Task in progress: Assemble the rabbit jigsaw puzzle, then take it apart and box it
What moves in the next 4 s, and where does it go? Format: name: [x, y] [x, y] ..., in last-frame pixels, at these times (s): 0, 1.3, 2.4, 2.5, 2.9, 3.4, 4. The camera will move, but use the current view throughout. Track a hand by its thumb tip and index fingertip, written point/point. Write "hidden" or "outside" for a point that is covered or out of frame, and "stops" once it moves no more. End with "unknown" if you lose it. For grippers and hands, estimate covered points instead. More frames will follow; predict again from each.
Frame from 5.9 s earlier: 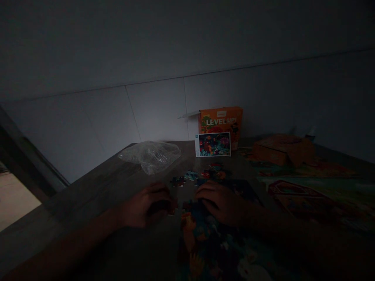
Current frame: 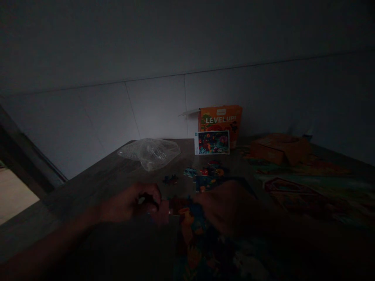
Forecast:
reddish-brown puzzle piece: [162, 212] [168, 224] [169, 223] [169, 223] [171, 224] stops
left hand: [156, 208]/[158, 209] [161, 251]/[162, 226] [158, 239]/[163, 218] [160, 239]/[165, 219] [163, 241]/[166, 222] [162, 242]/[164, 222] [163, 242]/[168, 225]

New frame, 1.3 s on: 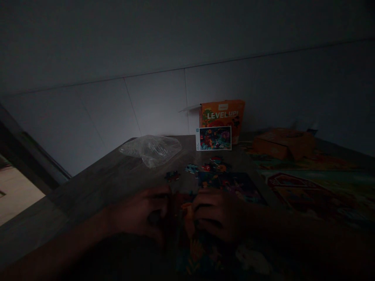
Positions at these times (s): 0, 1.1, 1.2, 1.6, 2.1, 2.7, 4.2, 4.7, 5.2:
left hand: [164, 244]/[165, 220] [161, 233]/[166, 213] [163, 233]/[168, 214] [166, 235]/[169, 216] [165, 235]/[166, 216] [166, 235]/[171, 219] [167, 228]/[169, 223] [168, 220]/[170, 224] [167, 219]/[168, 224]
right hand: [200, 224]/[198, 225] [201, 219]/[198, 222] [201, 220]/[197, 223] [200, 219]/[197, 222] [203, 223]/[184, 223] [202, 223]/[182, 223] unknown

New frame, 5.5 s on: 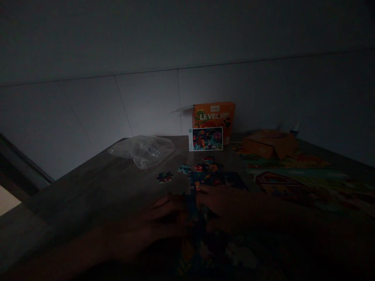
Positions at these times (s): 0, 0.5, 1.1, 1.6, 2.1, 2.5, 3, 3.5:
blue puzzle piece with orange tab: [199, 216] [194, 210] [189, 196] [187, 188] [186, 185] [186, 185] [186, 188] [187, 189]
left hand: [168, 255]/[193, 231] [170, 238]/[188, 216] [169, 226]/[185, 200] [170, 224]/[184, 193] [171, 223]/[183, 192] [172, 223]/[185, 193] [168, 218]/[173, 179] [171, 222]/[184, 192]
right hand: [209, 231]/[200, 209] [202, 212]/[197, 205] [193, 209]/[193, 192] [194, 189]/[192, 183] [196, 186]/[190, 179] [195, 187]/[187, 180] [197, 188]/[191, 173] [195, 192]/[189, 191]

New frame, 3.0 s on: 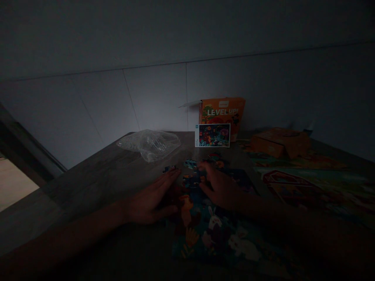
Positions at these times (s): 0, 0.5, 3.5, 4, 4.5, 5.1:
dark teal and red puzzle piece: [170, 169] [170, 169] [170, 175] [167, 173] [174, 177] [175, 181]
left hand: [174, 210]/[180, 172] [176, 213]/[189, 186] [168, 178]/[166, 176] [164, 176]/[166, 170] [169, 180]/[173, 179] [168, 184]/[173, 181]
right hand: [202, 183]/[197, 168] [201, 186]/[195, 185] unknown

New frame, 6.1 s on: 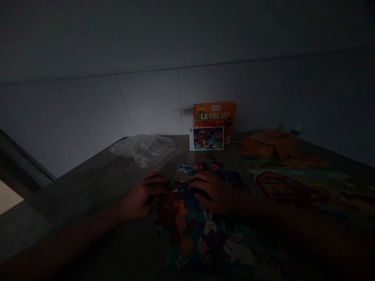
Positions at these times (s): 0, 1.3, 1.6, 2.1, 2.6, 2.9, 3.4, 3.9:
left hand: [159, 195]/[174, 195] [161, 195]/[179, 190] [162, 195]/[179, 191] [159, 196]/[180, 192] [160, 193]/[179, 192] [160, 194]/[179, 191] [163, 195]/[181, 191] [159, 193]/[177, 187]

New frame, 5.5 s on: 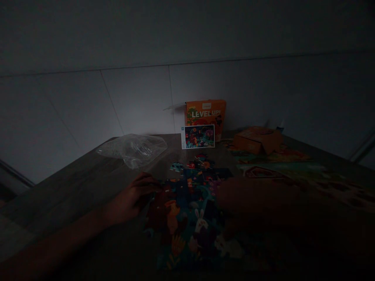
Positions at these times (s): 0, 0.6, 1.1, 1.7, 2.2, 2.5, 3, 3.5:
dark navy foliage puzzle piece: hidden [207, 229] [195, 228] [193, 232] [193, 230] [192, 229] [168, 238] [146, 246]
left hand: [148, 194]/[166, 193] [147, 195]/[167, 193] [148, 195]/[167, 194] [149, 195]/[167, 193] [171, 275]/[194, 248] [166, 236]/[182, 213] [164, 258]/[180, 228] [141, 260]/[173, 233]
right hand: [224, 221]/[231, 219] [217, 238]/[221, 218] [208, 247]/[200, 221] [207, 246]/[191, 224] unknown

